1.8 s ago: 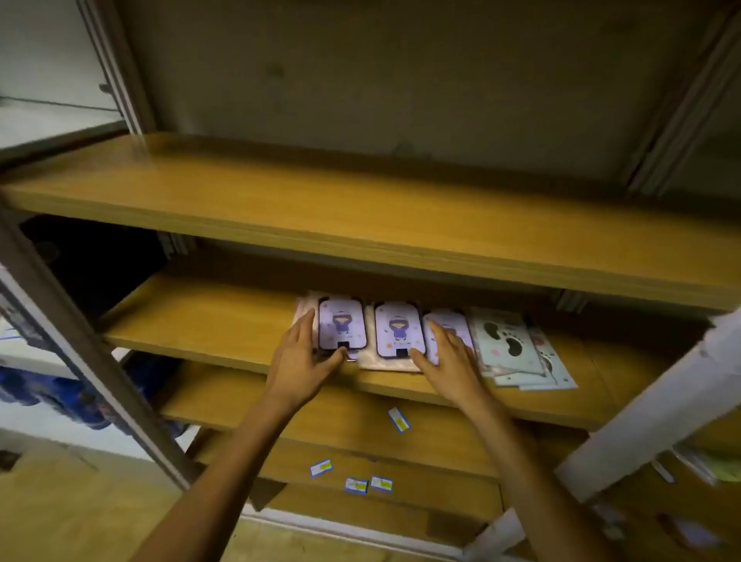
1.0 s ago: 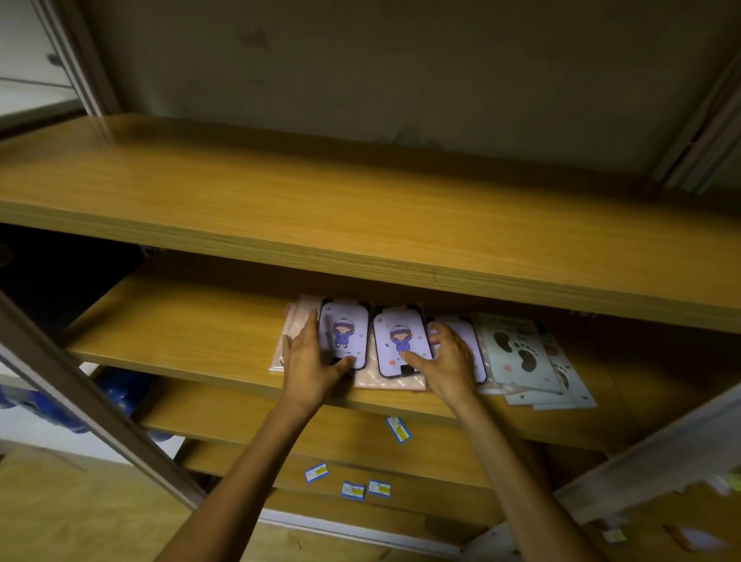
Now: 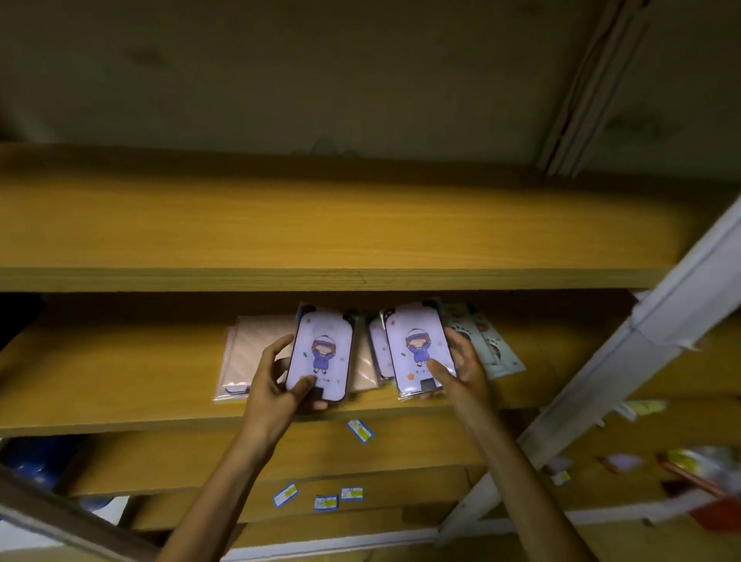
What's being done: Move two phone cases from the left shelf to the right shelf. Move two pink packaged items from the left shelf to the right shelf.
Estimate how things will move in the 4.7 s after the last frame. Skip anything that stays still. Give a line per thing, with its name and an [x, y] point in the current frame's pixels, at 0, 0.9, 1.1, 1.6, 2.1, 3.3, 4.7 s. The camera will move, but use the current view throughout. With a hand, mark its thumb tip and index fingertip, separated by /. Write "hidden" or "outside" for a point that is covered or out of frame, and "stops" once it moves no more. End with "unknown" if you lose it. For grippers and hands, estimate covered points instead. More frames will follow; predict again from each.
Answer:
purple cartoon phone case: [321, 353] outside outside [707, 360] [636, 340] hidden hidden
purple cartoon phone case: [418, 349] outside outside outside outside [666, 340] outside
left hand: [315, 378]/[298, 337] [734, 560]/[711, 481] outside [704, 385]/[681, 342] [646, 353]/[609, 327] [656, 371]/[624, 329] outside
right hand: [427, 363]/[442, 331] outside outside outside [732, 348]/[730, 322] [655, 347]/[648, 323] [589, 538]/[545, 481]

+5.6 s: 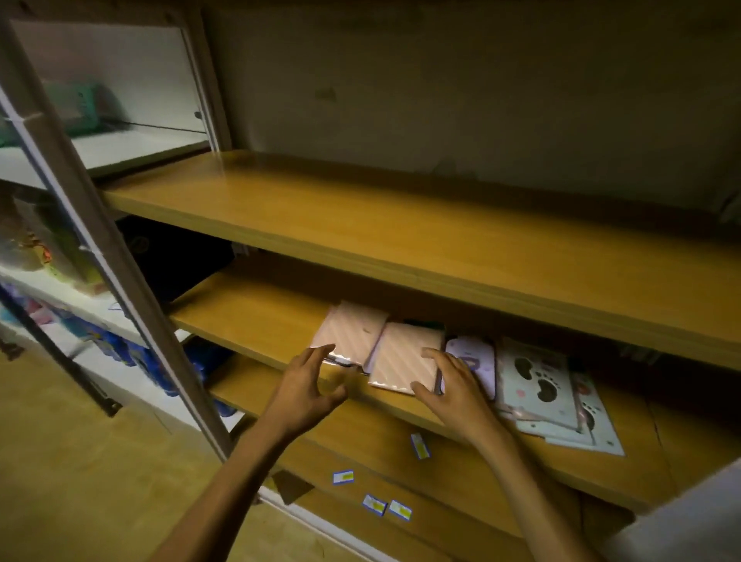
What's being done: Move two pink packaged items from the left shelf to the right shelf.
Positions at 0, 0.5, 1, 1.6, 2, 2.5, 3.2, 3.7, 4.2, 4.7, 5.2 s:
pink quilted package: [351, 331] [355, 330] [352, 334] [349, 331] [348, 334] [363, 344] outside outside outside outside outside
pink quilted package: [405, 357] [409, 357] [407, 359] [408, 359] [406, 362] [439, 375] outside hidden outside outside outside
left hand: [349, 384]/[333, 340] [354, 349]/[331, 312] [346, 353]/[323, 303] [335, 345]/[325, 307] [324, 340]/[322, 312] [330, 359]/[336, 312] outside/[623, 533] outside outside outside outside
right hand: [415, 382]/[423, 348] [398, 372]/[439, 354] [391, 371]/[442, 359] [395, 377]/[438, 363] [398, 378]/[422, 366] [439, 398]/[471, 371] outside unknown

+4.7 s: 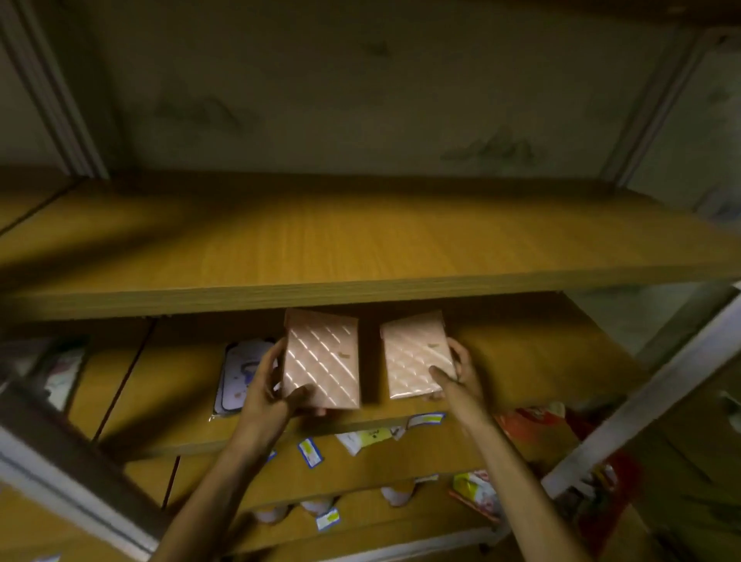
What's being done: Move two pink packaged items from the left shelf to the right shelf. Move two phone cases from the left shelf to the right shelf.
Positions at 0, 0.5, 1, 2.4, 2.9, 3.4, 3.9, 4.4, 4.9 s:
pink quilted package: [322, 359] [357, 362] [411, 358] hidden hidden hidden hidden hidden hidden
pink quilted package: [418, 355] [417, 363] [451, 373] hidden hidden hidden hidden hidden hidden
left hand: [312, 388]/[288, 339] [357, 392]/[327, 346] [412, 377]/[381, 343] outside outside outside outside outside outside
right hand: [429, 371]/[441, 340] [436, 369]/[446, 339] [469, 357]/[473, 326] outside outside outside outside outside outside

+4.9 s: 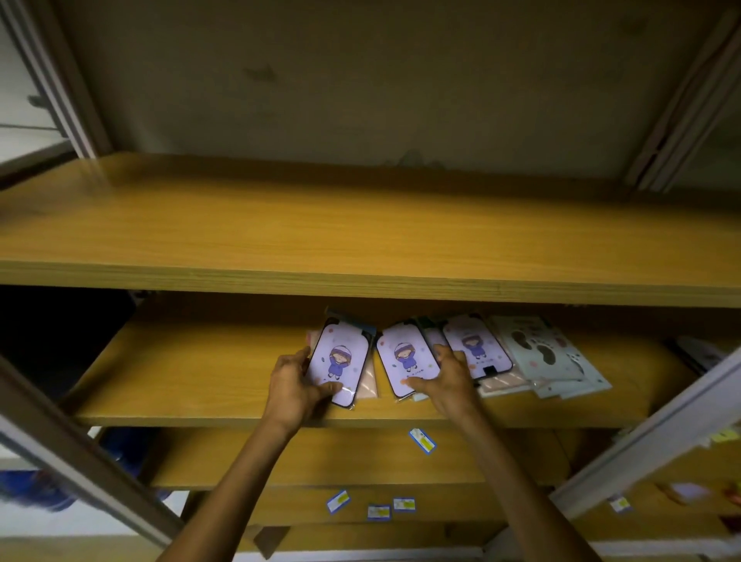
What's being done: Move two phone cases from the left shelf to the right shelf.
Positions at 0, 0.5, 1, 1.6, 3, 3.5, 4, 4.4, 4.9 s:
purple cartoon phone case: [339, 362] [343, 357] [470, 395] outside [690, 357] stops
purple cartoon phone case: [408, 358] [424, 353] [597, 425] outside [734, 353] outside outside outside hidden
left hand: [344, 390]/[318, 353] [334, 380]/[323, 348] [466, 426]/[458, 373] outside outside/[727, 339] outside/[717, 346] outside/[717, 349] outside/[736, 357] outside
right hand: [403, 383]/[428, 352] [436, 370]/[443, 356] [617, 453]/[630, 420] outside outside outside outside outside outside

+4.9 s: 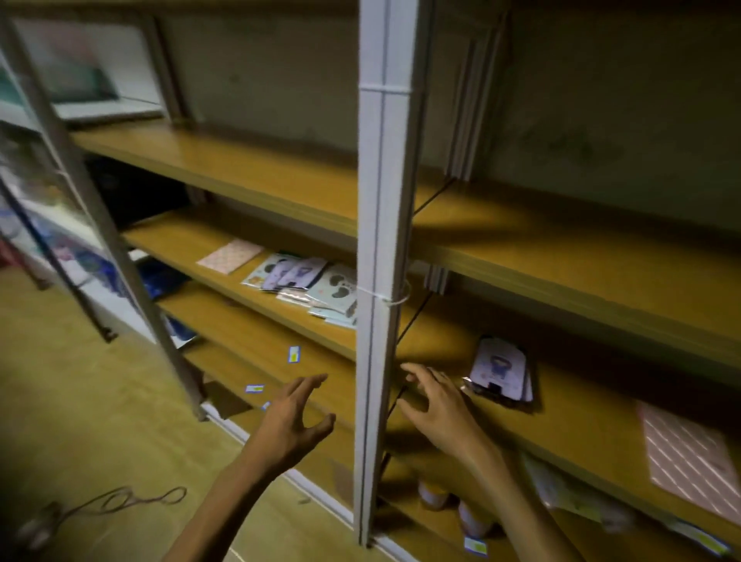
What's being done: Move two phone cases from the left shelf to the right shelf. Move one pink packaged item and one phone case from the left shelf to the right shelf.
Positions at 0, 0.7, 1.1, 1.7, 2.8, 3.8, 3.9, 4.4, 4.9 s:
pink quilted package: [230, 255] [230, 255] [230, 255] [230, 255] [235, 258] [237, 257] [233, 256] [225, 247] [234, 270]
purple cartoon phone case: [302, 272] [302, 272] [302, 272] [302, 272] [298, 270] [300, 274] [300, 274] [292, 269] [247, 296]
left hand: [332, 417]/[326, 373] [122, 382]/[121, 346] [157, 313]/[154, 283] [209, 261]/[214, 240] [224, 266]/[216, 239] [222, 265]/[225, 246] [220, 262]/[223, 245] [208, 253]/[212, 235] [213, 277]/[230, 247]
right hand: [398, 398]/[399, 363] [195, 359]/[203, 329] [216, 304]/[225, 279] [251, 268]/[266, 252] [279, 276]/[316, 271] [284, 282]/[316, 271] [289, 280]/[314, 272] [292, 278]/[306, 263] [241, 294]/[265, 291]

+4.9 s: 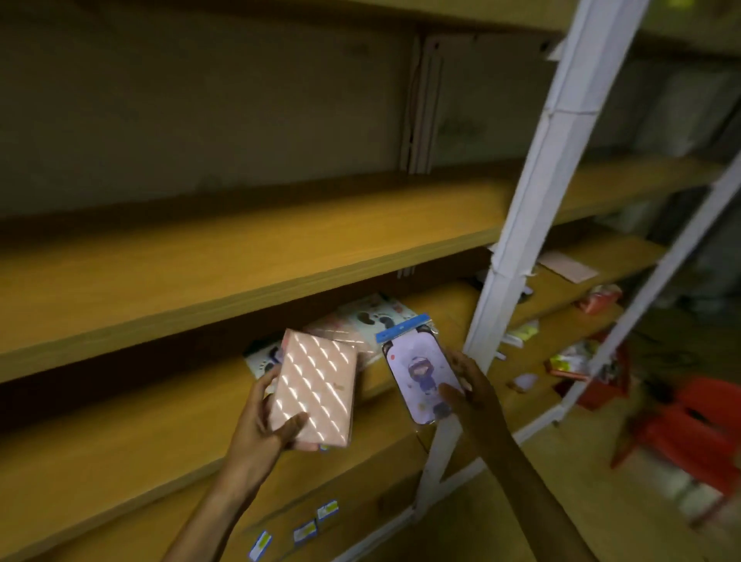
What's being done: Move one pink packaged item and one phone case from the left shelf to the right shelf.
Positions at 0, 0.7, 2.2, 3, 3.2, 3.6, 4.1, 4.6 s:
pink quilted package: [315, 388] [561, 380] [579, 252] [579, 262] stops
purple cartoon phone case: [423, 373] [678, 411] [628, 244] [607, 247] [589, 255] [536, 273] [513, 277] [513, 279]
left hand: [305, 419]/[285, 370] [553, 400]/[537, 350] [585, 261]/[554, 247] [595, 278]/[570, 262] [585, 293]/[558, 277] [556, 315]/[528, 294] [544, 314]/[517, 293] [548, 337]/[523, 315]
right hand: [439, 369]/[442, 349] [696, 431]/[714, 404] [633, 251]/[633, 237] [610, 252]/[606, 237] [590, 258]/[588, 242] [543, 275]/[534, 259] [521, 278]/[512, 264] [545, 294]/[529, 278]

